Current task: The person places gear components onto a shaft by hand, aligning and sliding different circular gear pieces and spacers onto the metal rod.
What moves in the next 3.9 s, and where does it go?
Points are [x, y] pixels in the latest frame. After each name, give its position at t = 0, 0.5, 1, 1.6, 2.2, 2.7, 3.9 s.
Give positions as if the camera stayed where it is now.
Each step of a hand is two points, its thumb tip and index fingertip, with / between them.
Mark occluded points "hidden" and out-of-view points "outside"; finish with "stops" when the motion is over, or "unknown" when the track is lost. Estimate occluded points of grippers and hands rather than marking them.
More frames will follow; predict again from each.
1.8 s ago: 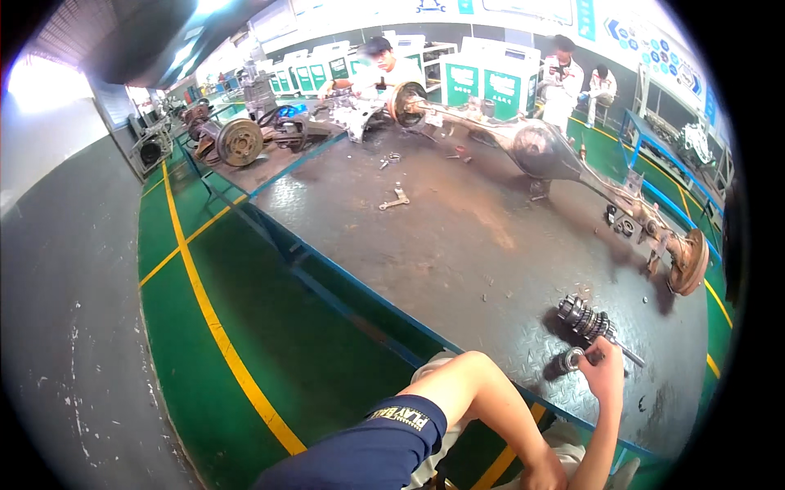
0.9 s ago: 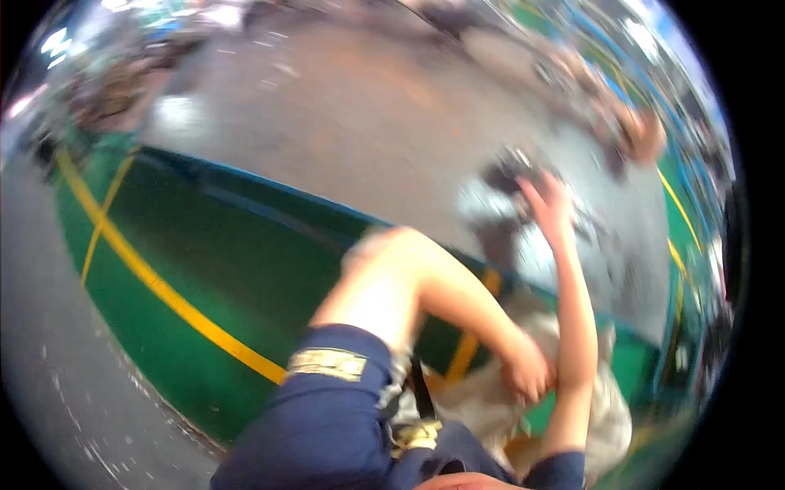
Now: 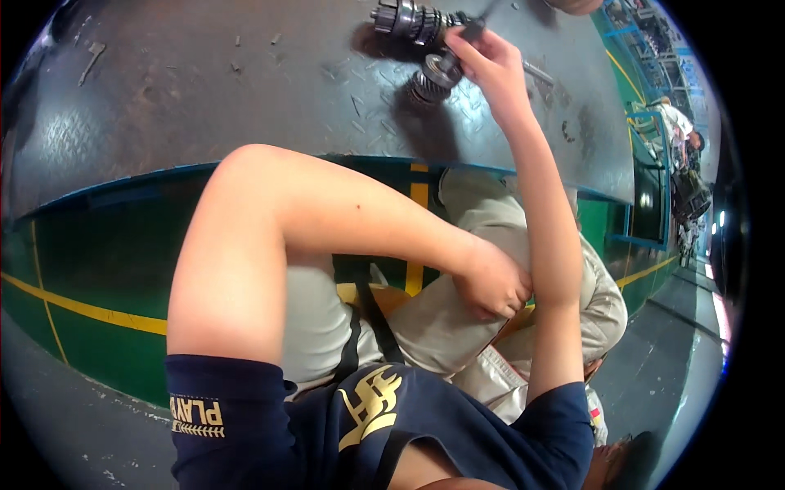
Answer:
short steel shaft with a gear and bearing at one end: [449, 61] [439, 83] [455, 65] [420, 68] [443, 83] [456, 66] [449, 78]
right hand: [446, 41]/[446, 38] [424, 88]/[429, 75] [473, 45]/[467, 42] [422, 37]/[442, 45] [449, 89]/[457, 75] [491, 43]/[486, 45] [483, 71]/[488, 75]

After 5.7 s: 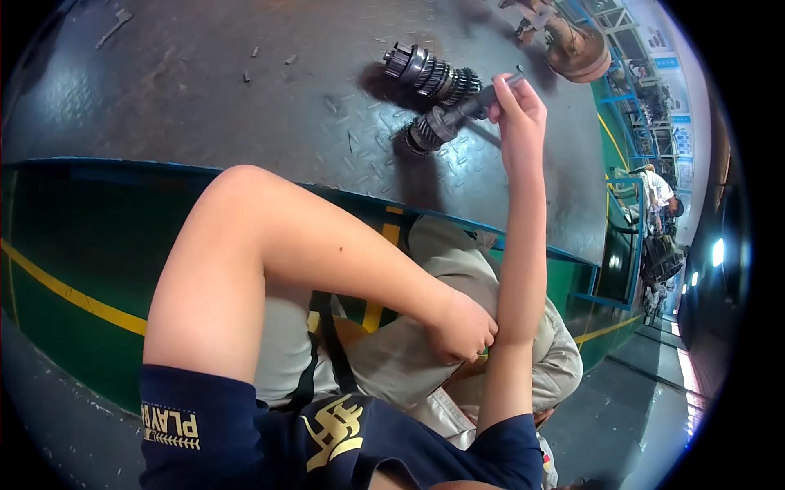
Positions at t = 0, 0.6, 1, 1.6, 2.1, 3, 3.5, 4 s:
short steel shaft with a gear and bearing at one end: [456, 116] [431, 125] [449, 130] [444, 110] [414, 119] [444, 108] [425, 99] [426, 121]
left hand: [455, 359]/[457, 351] [451, 357]/[451, 352] [461, 361]/[461, 360] [453, 341]/[452, 337] [453, 350]/[453, 346] [452, 354]/[454, 348] [443, 350]/[451, 347] [450, 362]/[454, 360]
right hand: [493, 79]/[488, 80] [442, 96]/[456, 105] [494, 112]/[489, 114] [471, 48]/[473, 54] [424, 93]/[436, 91] [518, 76]/[507, 77] [459, 33]/[461, 41] [463, 114]/[473, 116]

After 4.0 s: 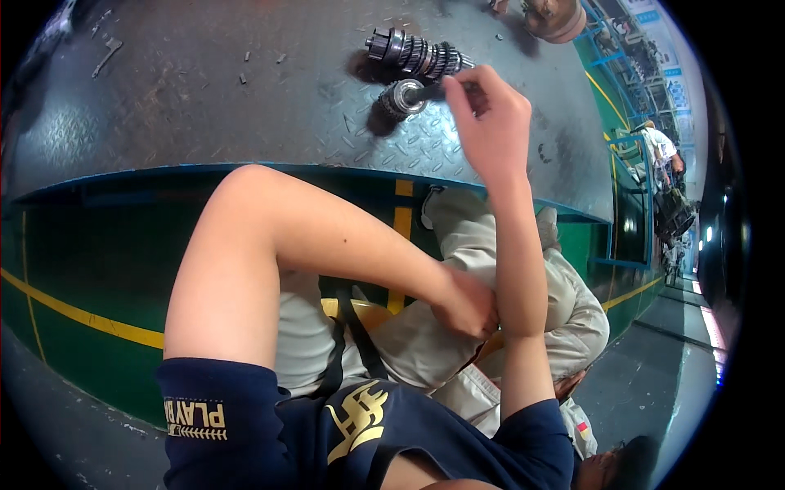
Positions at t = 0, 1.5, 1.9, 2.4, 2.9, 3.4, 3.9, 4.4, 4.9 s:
short steel shaft with a gear and bearing at one end: [420, 94] [425, 94] [436, 86] [396, 103] [387, 68] [414, 91] [411, 87] [415, 87] [398, 90]
left hand: [477, 332]/[481, 331] [466, 335]/[479, 333] [457, 322]/[468, 319] [425, 307]/[459, 308] [450, 322]/[459, 321] [464, 324]/[473, 329] [461, 322]/[471, 328] [461, 324]/[471, 325] [455, 320]/[465, 320]
right hand: [451, 82]/[462, 83] [467, 81]/[470, 81] [480, 49]/[484, 52] [386, 34]/[400, 35] [382, 71]/[391, 60] [408, 92]/[416, 79] [407, 91]/[413, 80] [408, 90]/[413, 80] [390, 97]/[400, 80]

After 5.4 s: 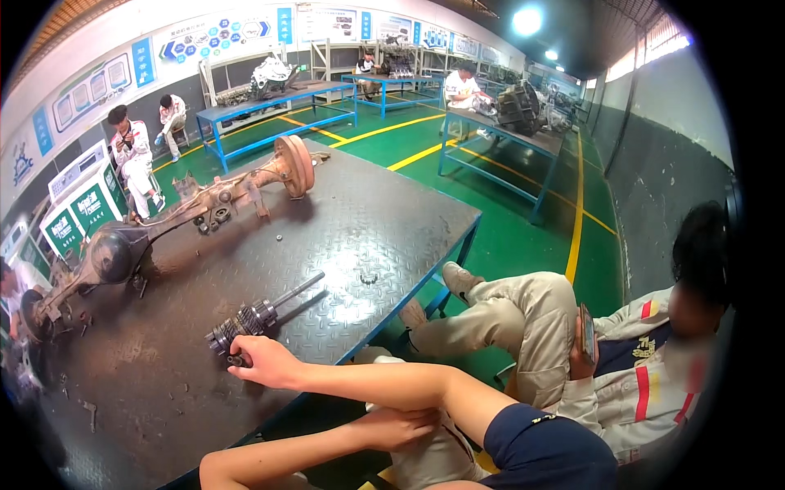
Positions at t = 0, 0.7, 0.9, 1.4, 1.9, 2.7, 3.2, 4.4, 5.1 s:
short steel shaft with a gear and bearing at one end: [239, 360] [233, 361] [233, 363] [225, 365] [224, 365] [249, 344] [268, 336] [250, 344] [270, 333]
left hand: [421, 432]/[435, 421] [417, 432]/[436, 421] [419, 432]/[437, 421] [420, 432]/[436, 419] [417, 434]/[434, 423] [405, 443]/[425, 422] [444, 415]/[446, 405] [411, 431]/[416, 420] [425, 429]/[442, 414]
right hand: [234, 367]/[237, 352] [228, 363]/[229, 356] [228, 365]/[224, 351] [228, 368]/[219, 356] [224, 370]/[223, 362] [231, 314]/[238, 309] [275, 292]/[280, 297] [233, 301]/[230, 300] [285, 280]/[280, 286]

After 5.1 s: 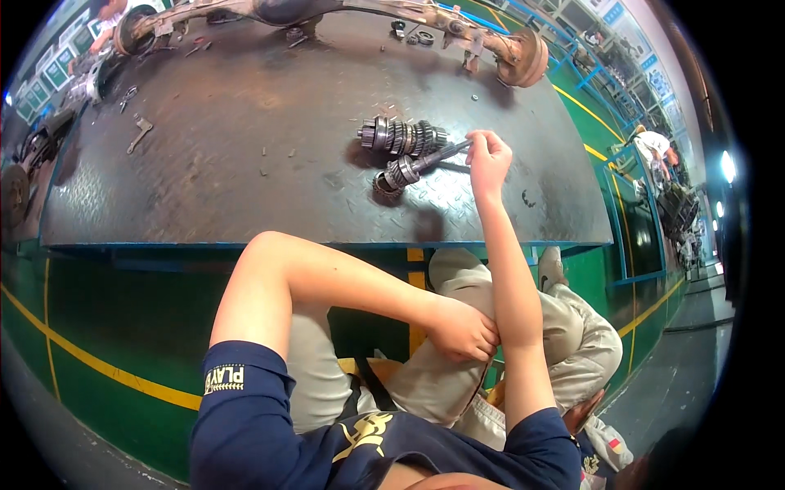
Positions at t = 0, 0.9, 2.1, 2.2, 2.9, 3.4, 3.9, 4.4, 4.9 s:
short steel shaft with a gear and bearing at one end: [418, 165] [403, 172] [411, 159] [414, 160] [419, 166] [417, 166] [409, 166] [393, 161] [409, 148]
left hand: [464, 359]/[488, 359] [466, 365]/[487, 364] [461, 358]/[471, 352] [465, 360]/[474, 354] [486, 369]/[489, 362] [488, 366]/[491, 360] [479, 365]/[486, 360] [468, 358]/[479, 353] [468, 341]/[472, 329]
right hand: [475, 136]/[466, 136] [418, 156]/[421, 147] [444, 106]/[443, 108] [453, 111]/[450, 115] [466, 138]/[468, 141] [446, 148]/[454, 149] [429, 143]/[438, 146] [391, 135]/[403, 133] [403, 92]/[414, 100]

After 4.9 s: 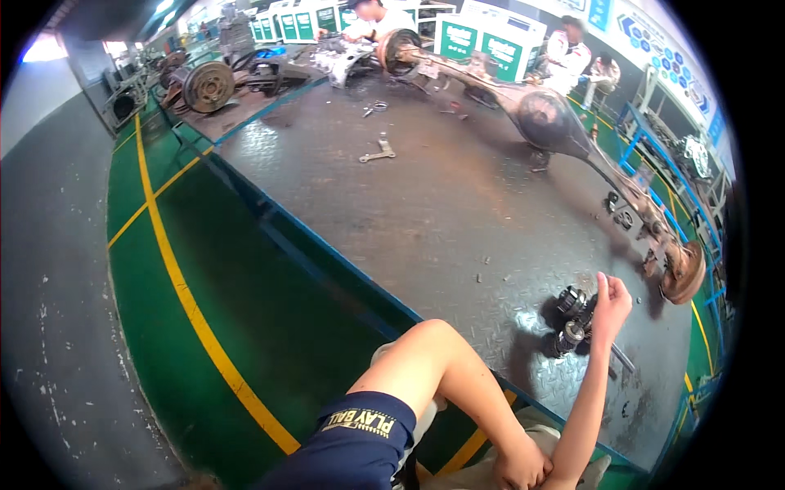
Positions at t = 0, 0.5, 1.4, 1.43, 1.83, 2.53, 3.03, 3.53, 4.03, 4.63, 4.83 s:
short steel shaft with a gear and bearing at one end: [579, 323] [585, 337] [580, 343] stops
left hand: outside/[516, 489] outside outside stops
right hand: [601, 275]/[603, 285] [622, 292]/[619, 306] [625, 344]/[618, 352] [622, 347]/[616, 354] [599, 349]/[601, 354] [598, 347]/[599, 355] [599, 346]/[600, 358] [599, 349]/[600, 364] [596, 348]/[598, 364] [594, 339]/[598, 352] [592, 335]/[597, 350]

